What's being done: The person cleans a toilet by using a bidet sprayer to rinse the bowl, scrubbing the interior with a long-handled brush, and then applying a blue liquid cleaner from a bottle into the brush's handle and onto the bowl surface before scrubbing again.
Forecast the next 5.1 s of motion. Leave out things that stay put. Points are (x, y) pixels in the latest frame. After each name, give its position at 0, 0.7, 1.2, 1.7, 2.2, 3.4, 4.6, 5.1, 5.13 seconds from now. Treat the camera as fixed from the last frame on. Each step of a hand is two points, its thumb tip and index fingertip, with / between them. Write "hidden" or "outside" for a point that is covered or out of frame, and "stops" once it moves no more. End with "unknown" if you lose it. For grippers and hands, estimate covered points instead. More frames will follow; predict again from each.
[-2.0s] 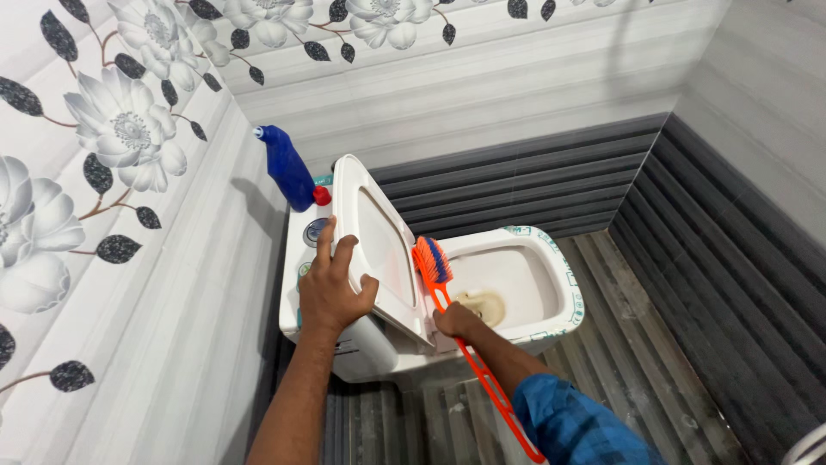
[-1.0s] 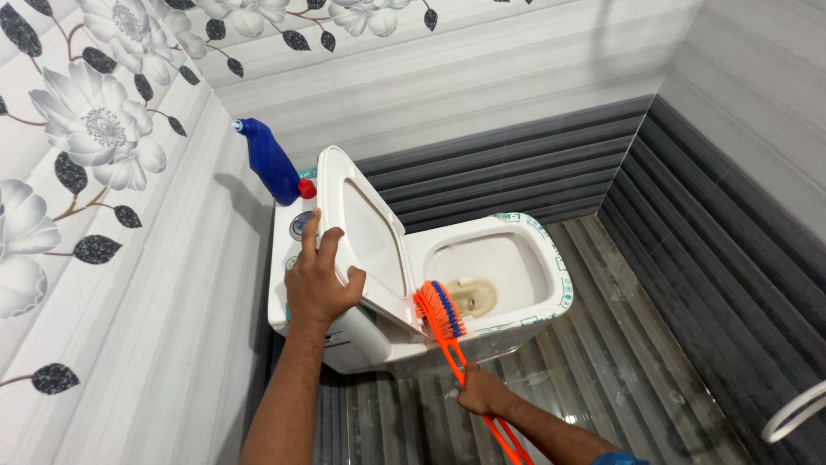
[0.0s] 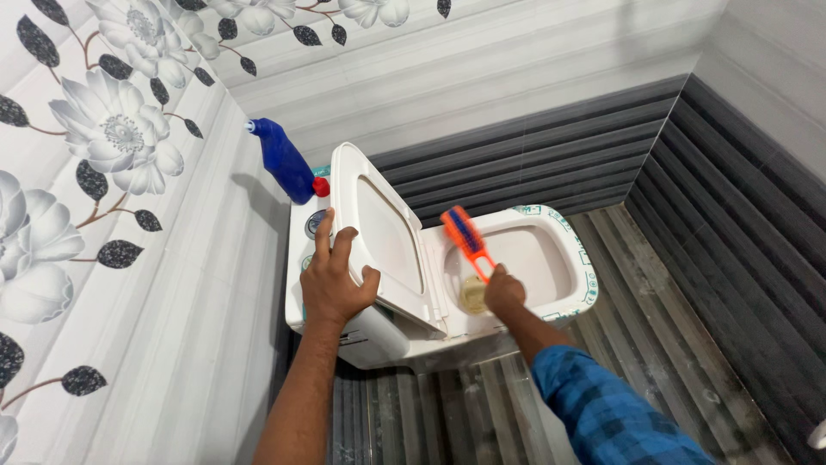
orange long-handled toilet brush: (484, 267) (577, 259) (594, 280) (588, 274) (624, 341) (491, 382) (494, 338) (496, 304) (495, 305)
right hand: (493, 284)/(502, 273) (585, 278)/(596, 269) (609, 302)/(619, 294) (599, 294)/(610, 286) (630, 350)/(638, 339) (495, 397)/(503, 386) (479, 311)/(481, 312) (479, 278)/(484, 276) (480, 278)/(484, 277)

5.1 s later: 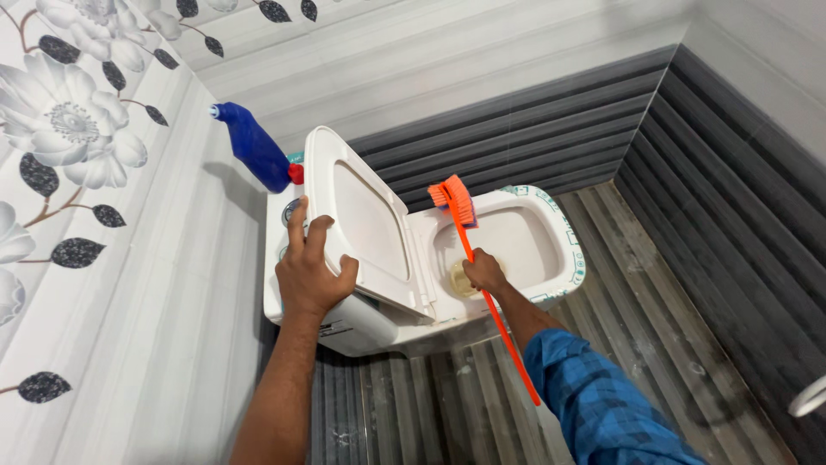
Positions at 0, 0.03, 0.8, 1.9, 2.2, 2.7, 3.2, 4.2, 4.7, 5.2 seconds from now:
white handheld bidet sprayer: hidden hidden hidden hidden outside outside outside outside (549, 269) (494, 282)
left hand: (342, 261)/(328, 223) (342, 261)/(328, 223) (343, 263)/(329, 226) (366, 250)/(348, 210) (447, 259)/(428, 205) (639, 264)/(635, 197) (820, 263)/outside (602, 251)/(586, 218) (462, 236)/(471, 242) (386, 254)/(382, 244)
right hand: (466, 261)/(472, 260) (467, 262)/(472, 261) (466, 263)/(478, 250) (488, 259)/(500, 212) (523, 249)/(539, 197) (707, 224)/(765, 163) outside (800, 152)/(806, 154) (525, 281)/(547, 287) (474, 293)/(493, 298)

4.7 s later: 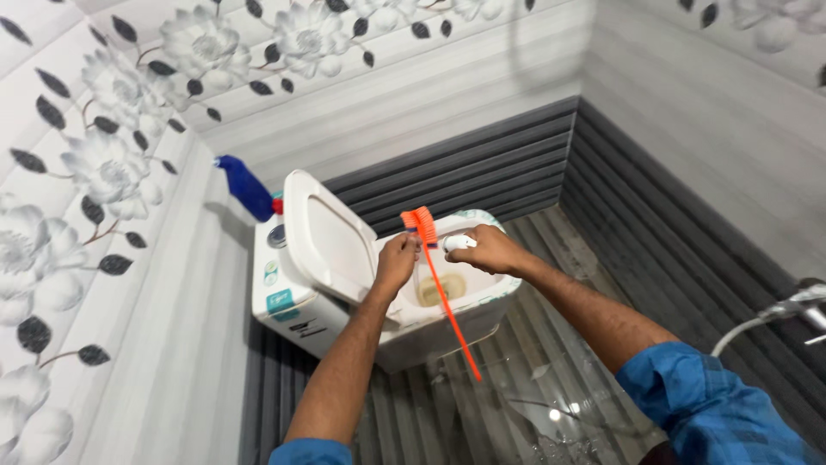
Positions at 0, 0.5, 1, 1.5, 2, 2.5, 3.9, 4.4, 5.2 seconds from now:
white handheld bidet sprayer: (461, 244) (423, 255) (395, 259) (386, 236) (388, 224) (388, 248) (423, 258) (446, 249) (487, 234)
left hand: (412, 238)/(420, 243) (353, 253)/(351, 247) (311, 256)/(283, 229) (296, 257)/(274, 231) (296, 254)/(268, 229) (299, 256)/(272, 230) stops
right hand: (449, 258)/(468, 264) (413, 269)/(429, 274) (383, 273)/(391, 275) (375, 248)/(390, 255) (379, 236)/(396, 244) (381, 260)/(394, 265) (417, 269)/(434, 272) (440, 259)/(459, 265) (478, 243)/(497, 247)

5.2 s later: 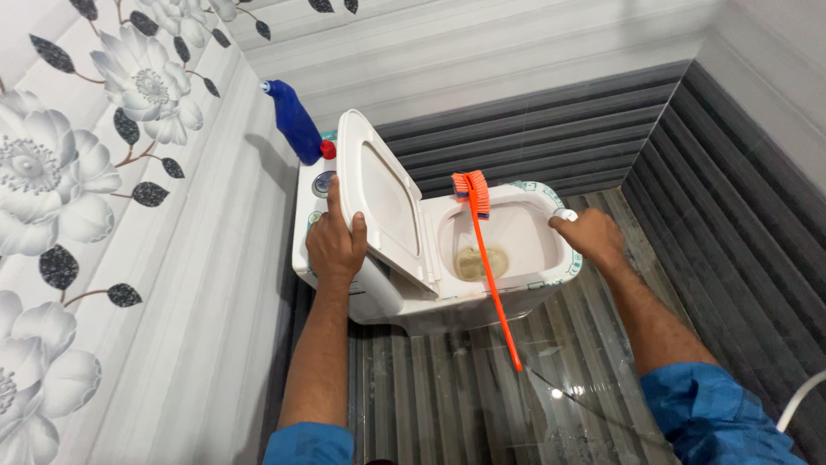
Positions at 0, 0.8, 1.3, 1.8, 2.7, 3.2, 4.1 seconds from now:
white handheld bidet sprayer: (567, 216) (607, 223) (597, 249) (536, 271) (513, 257) (526, 251) (597, 251)
right hand: (552, 223)/(571, 231) (592, 232)/(614, 248) (583, 257)/(606, 273) (526, 280)/(549, 294) (501, 263)/(517, 277) (513, 258)/(528, 274) (584, 258)/(597, 275)

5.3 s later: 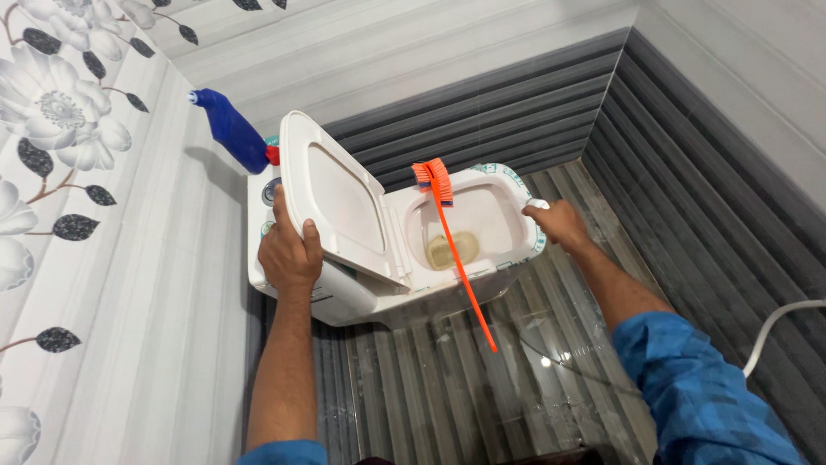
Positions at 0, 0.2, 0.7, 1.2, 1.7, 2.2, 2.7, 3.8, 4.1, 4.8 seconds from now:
white handheld bidet sprayer: (538, 205) (532, 198) (531, 202) (501, 208) (475, 226) (481, 233) (511, 203) (508, 203) (493, 215) (441, 234)
right hand: (525, 210)/(542, 230) (519, 204)/(534, 220) (520, 207)/(536, 217) (490, 215)/(502, 226) (466, 233)/(482, 242) (475, 241)/(492, 244) (507, 211)/(520, 215) (505, 211)/(519, 214) (489, 223)/(503, 224) (435, 242)/(453, 243)

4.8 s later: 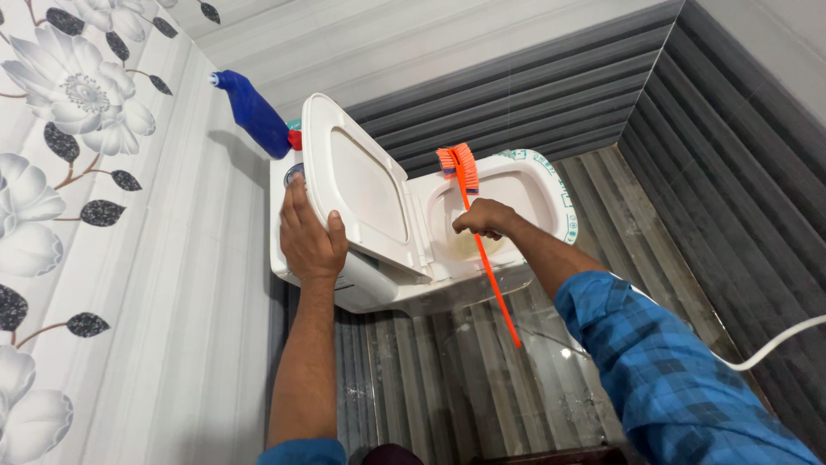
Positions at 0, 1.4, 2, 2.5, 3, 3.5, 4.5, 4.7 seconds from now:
white handheld bidet sprayer: (465, 222) (498, 201) (505, 201) (474, 219) (481, 200) (477, 204) (505, 187) (531, 179)
left hand: (331, 209)/(296, 176) (467, 283)/(459, 241) (472, 284)/(455, 253) (477, 286)/(458, 253) (477, 285)/(458, 251) (476, 307)/(456, 249) stops
right hand: (459, 230)/(477, 232) (487, 210)/(509, 224) (497, 211)/(518, 221) (468, 229)/(489, 236) (472, 210)/(494, 220) (470, 213)/(491, 224) (495, 197)/(515, 209) (520, 186)/(537, 199)

